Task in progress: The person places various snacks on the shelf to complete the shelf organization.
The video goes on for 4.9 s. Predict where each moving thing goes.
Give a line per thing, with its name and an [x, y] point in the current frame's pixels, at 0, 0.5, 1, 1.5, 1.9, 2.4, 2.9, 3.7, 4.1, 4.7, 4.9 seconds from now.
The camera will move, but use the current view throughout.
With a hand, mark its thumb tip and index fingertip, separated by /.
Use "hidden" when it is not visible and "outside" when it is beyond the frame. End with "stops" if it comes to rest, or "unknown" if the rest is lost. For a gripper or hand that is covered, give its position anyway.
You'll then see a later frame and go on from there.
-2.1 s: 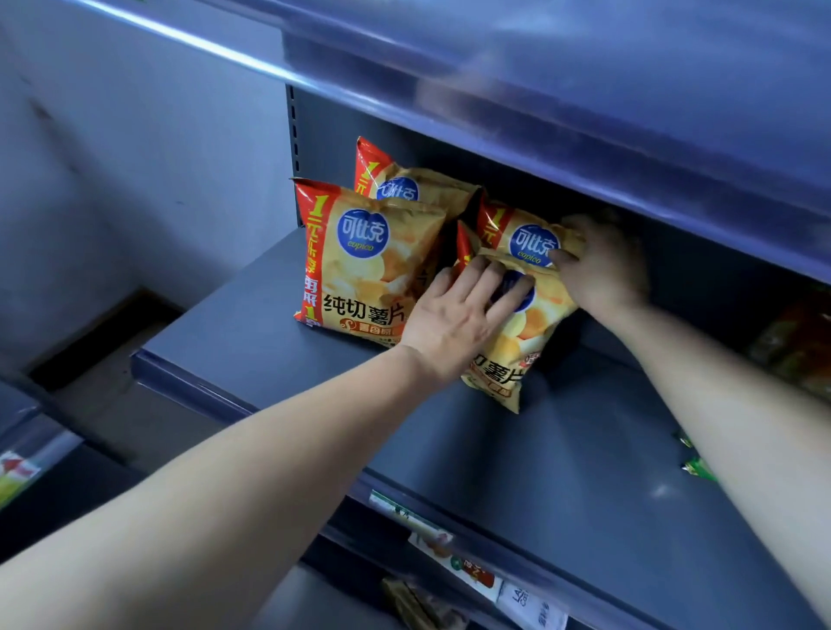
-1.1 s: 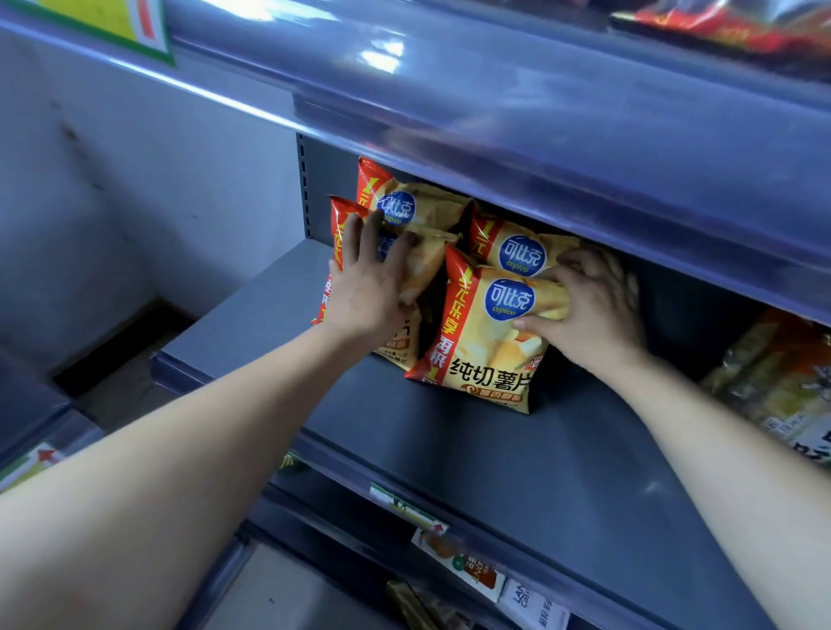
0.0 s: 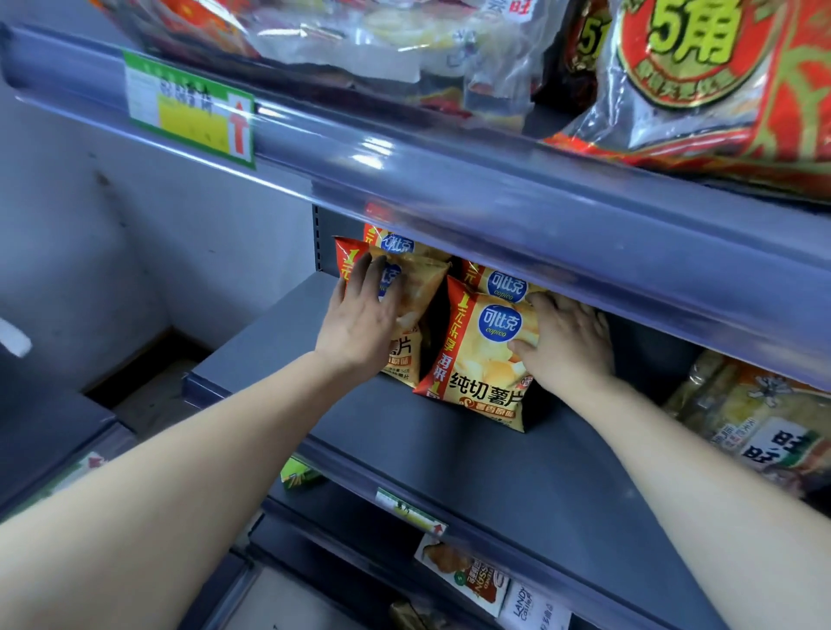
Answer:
yellow potato chip bag: [392, 309] [389, 327] [389, 327] [389, 327] [389, 327] hidden hidden hidden hidden hidden hidden
red rice cracker bag: [714, 84] [714, 84] [714, 84] [648, 94] [636, 109] [645, 142] [669, 97] [705, 71] [751, 63] stops
orange rice cracker share bag: [351, 39] [351, 39] [351, 39] [351, 39] [351, 39] [351, 39] [351, 39] [351, 39] [381, 31] [371, 75] [367, 67]
left hand: [390, 331]/[395, 265] [355, 370]/[353, 328] [450, 199]/[436, 146] [781, 30]/outside [802, 39]/outside outside outside outside outside outside outside
right hand: [509, 339]/[529, 306] [479, 404]/[485, 359] [495, 244]/[496, 157] outside outside outside outside outside outside outside outside

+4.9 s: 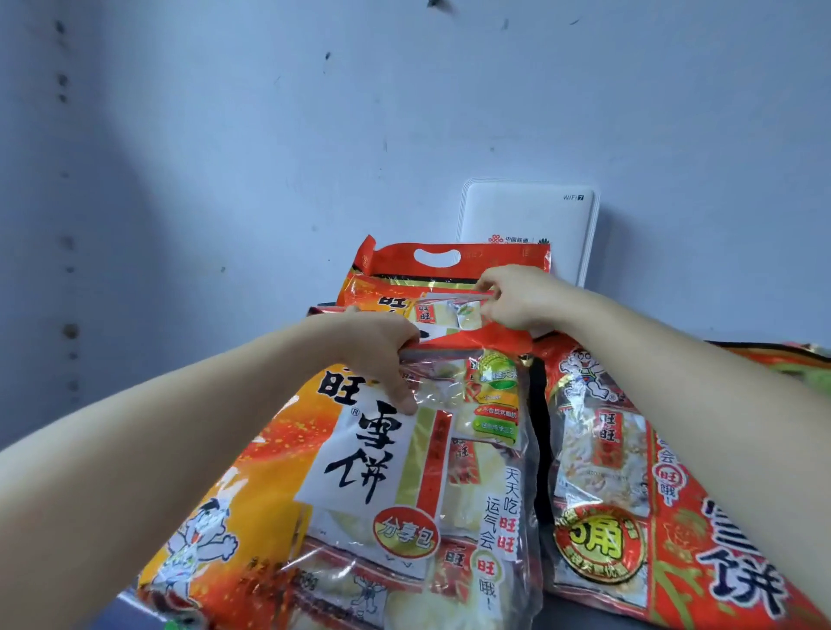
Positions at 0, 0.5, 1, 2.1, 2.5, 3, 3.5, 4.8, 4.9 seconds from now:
red rice cracker bag: [695, 500] [695, 500] [695, 500] [695, 500] [695, 500] [697, 501] [698, 485] [687, 479] [690, 475]
red rice cracker bag: hidden hidden hidden hidden hidden hidden [685, 334] [738, 343] [759, 345]
orange rice cracker share bag: [370, 474] [397, 426] [390, 436] [426, 375] [422, 378] [407, 348] stops
orange rice cracker share bag: [435, 292] [440, 265] [422, 269] [470, 231] [506, 229] stops
left hand: [422, 410]/[407, 367] [434, 363]/[424, 292] [439, 371]/[429, 308] [440, 328]/[446, 252] [446, 344]/[495, 263] [645, 512]/[660, 341] [627, 492]/[655, 385] [681, 551]/[701, 381] [692, 550]/[708, 380]
right hand: [484, 305]/[476, 287] [481, 266]/[486, 249] [458, 284]/[479, 261] [505, 231]/[518, 224] [534, 172]/[552, 164] [669, 372]/[663, 368] [694, 295]/[683, 302] [728, 344]/[727, 323] [767, 372]/[768, 344]

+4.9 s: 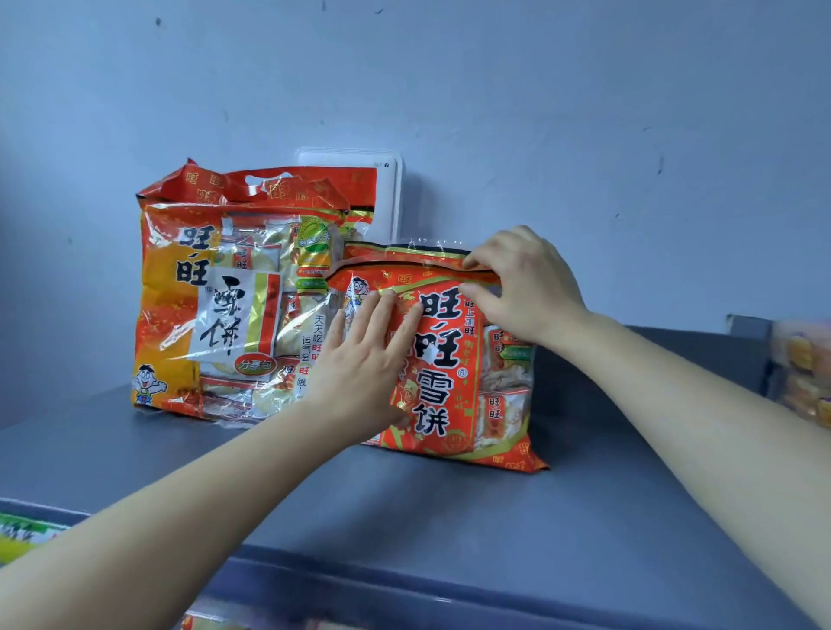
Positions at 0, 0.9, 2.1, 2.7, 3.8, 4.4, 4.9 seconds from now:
red rice cracker bag: [435, 366] [461, 356] stops
red rice cracker bag: [409, 255] outside stops
purple-label sachima pack: [802, 348] outside outside outside outside outside [777, 366]
purple-label sachima pack: [808, 396] [808, 396] outside [812, 448] [793, 472] [764, 474] [764, 474]
left hand: [421, 412]/[417, 290] outside/[799, 380] outside [814, 347]/[815, 402] [746, 341]/[790, 385] [760, 280]/[732, 259] [735, 371]/[655, 338]
right hand: [459, 283]/[469, 266] outside outside outside outside outside outside

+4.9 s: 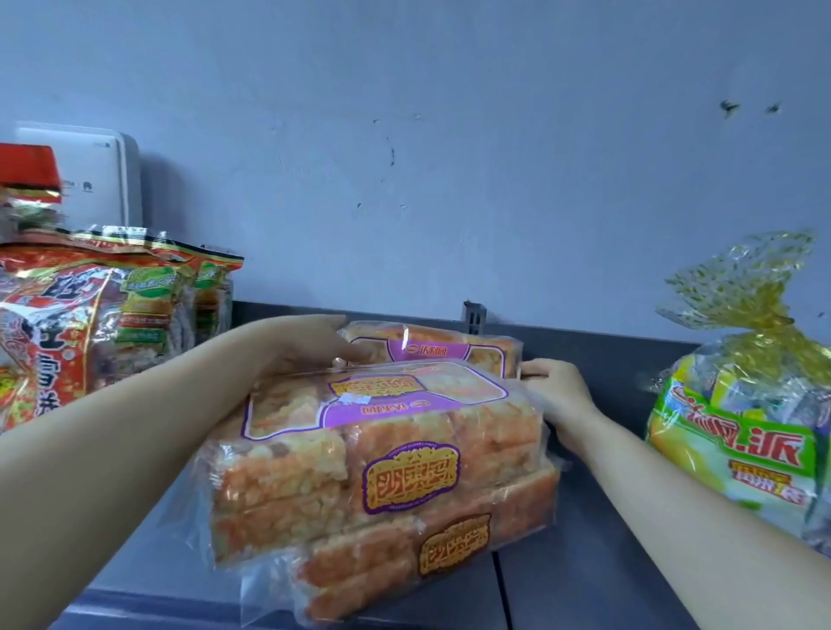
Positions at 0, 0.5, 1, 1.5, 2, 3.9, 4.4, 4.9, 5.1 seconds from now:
purple-label sachima pack: [431, 348] [405, 336] [405, 336] [405, 336] [405, 336] [428, 334] [434, 330] stops
purple-label sachima pack: [370, 448] [385, 430] [427, 360] [420, 361] [428, 331] [418, 350] [441, 346] [441, 346] [449, 348]
red-label sachima pack: [422, 552] [422, 552] [422, 552] [422, 552] [422, 552] [414, 453] [438, 445] [441, 436] [447, 439]
left hand: [376, 353]/[348, 323] [349, 388]/[347, 366] [399, 340]/[415, 299] [386, 336]/[413, 293] [381, 339]/[372, 297] [343, 423]/[331, 307] [353, 431]/[361, 340] [368, 418]/[382, 332] [373, 420]/[401, 354]
right hand: [501, 386]/[502, 381] [454, 380]/[468, 375] [510, 364]/[519, 338] [499, 372]/[514, 360] [456, 345]/[474, 335] [481, 424]/[500, 325] unknown

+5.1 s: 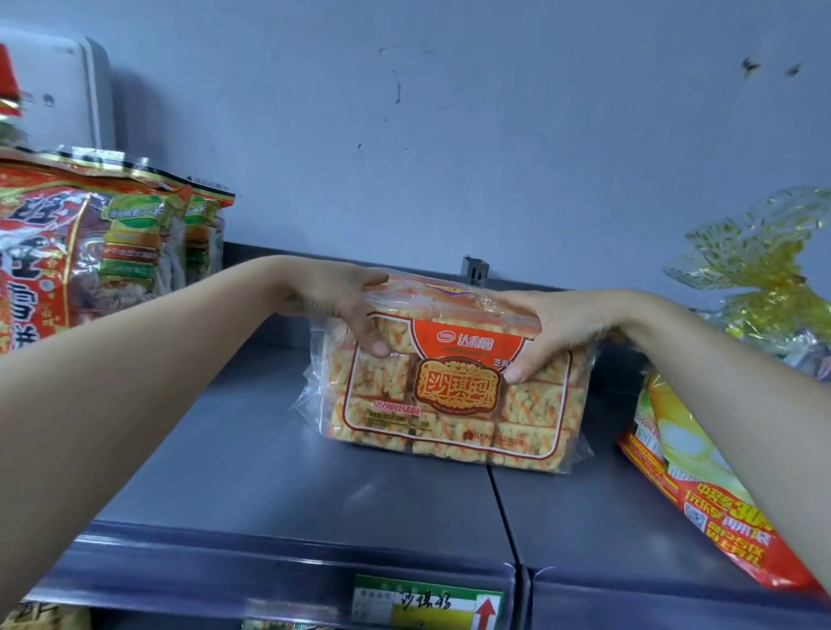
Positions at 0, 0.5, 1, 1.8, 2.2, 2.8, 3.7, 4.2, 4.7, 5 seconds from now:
purple-label sachima pack: [448, 303] [452, 303] [413, 319] stops
green pie bag with gold tie: [734, 448] [734, 448] [734, 448] outside outside outside [776, 393] [740, 386] [677, 407] [697, 264]
left hand: [380, 366]/[406, 303] [398, 363]/[411, 295] [658, 408]/[667, 308] outside/[708, 316] outside/[742, 328] outside/[773, 333] [830, 371]/[765, 325] [808, 370]/[741, 329] [798, 371]/[710, 347] outside
right hand: [503, 377]/[479, 295] [508, 381]/[493, 311] [747, 327]/outside outside outside outside outside outside outside outside

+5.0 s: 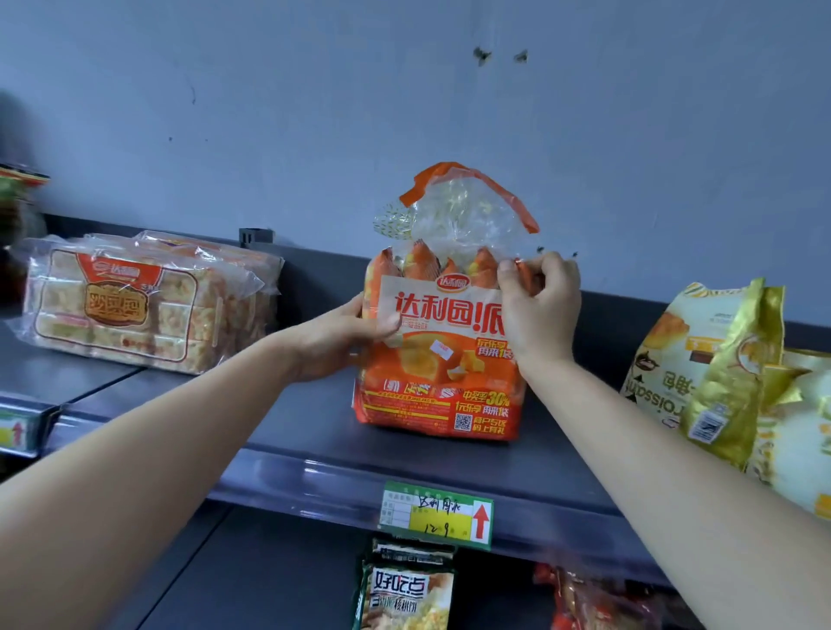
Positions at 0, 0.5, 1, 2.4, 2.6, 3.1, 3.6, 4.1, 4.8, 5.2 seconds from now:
cream and gold croissant bag: [708, 370] [708, 370] [708, 370] [698, 377] [704, 378] [659, 378] [720, 304] [749, 274] [723, 265] [747, 212]
cream and gold croissant bag: [799, 442] [799, 442] [799, 442] [799, 442] outside outside [820, 451] stops
left hand: [413, 314]/[418, 307] [423, 307]/[394, 252] [450, 305]/[430, 273] [650, 314]/[671, 247] [730, 382]/[727, 316] [784, 346]/[720, 330] [811, 339]/outside [816, 362]/[795, 323] [715, 257]/[728, 263] [746, 176]/[768, 172]
right hand: [507, 255]/[519, 273] [553, 231]/[521, 248] [472, 262]/[473, 255] [755, 261]/[750, 263] outside outside outside outside outside outside

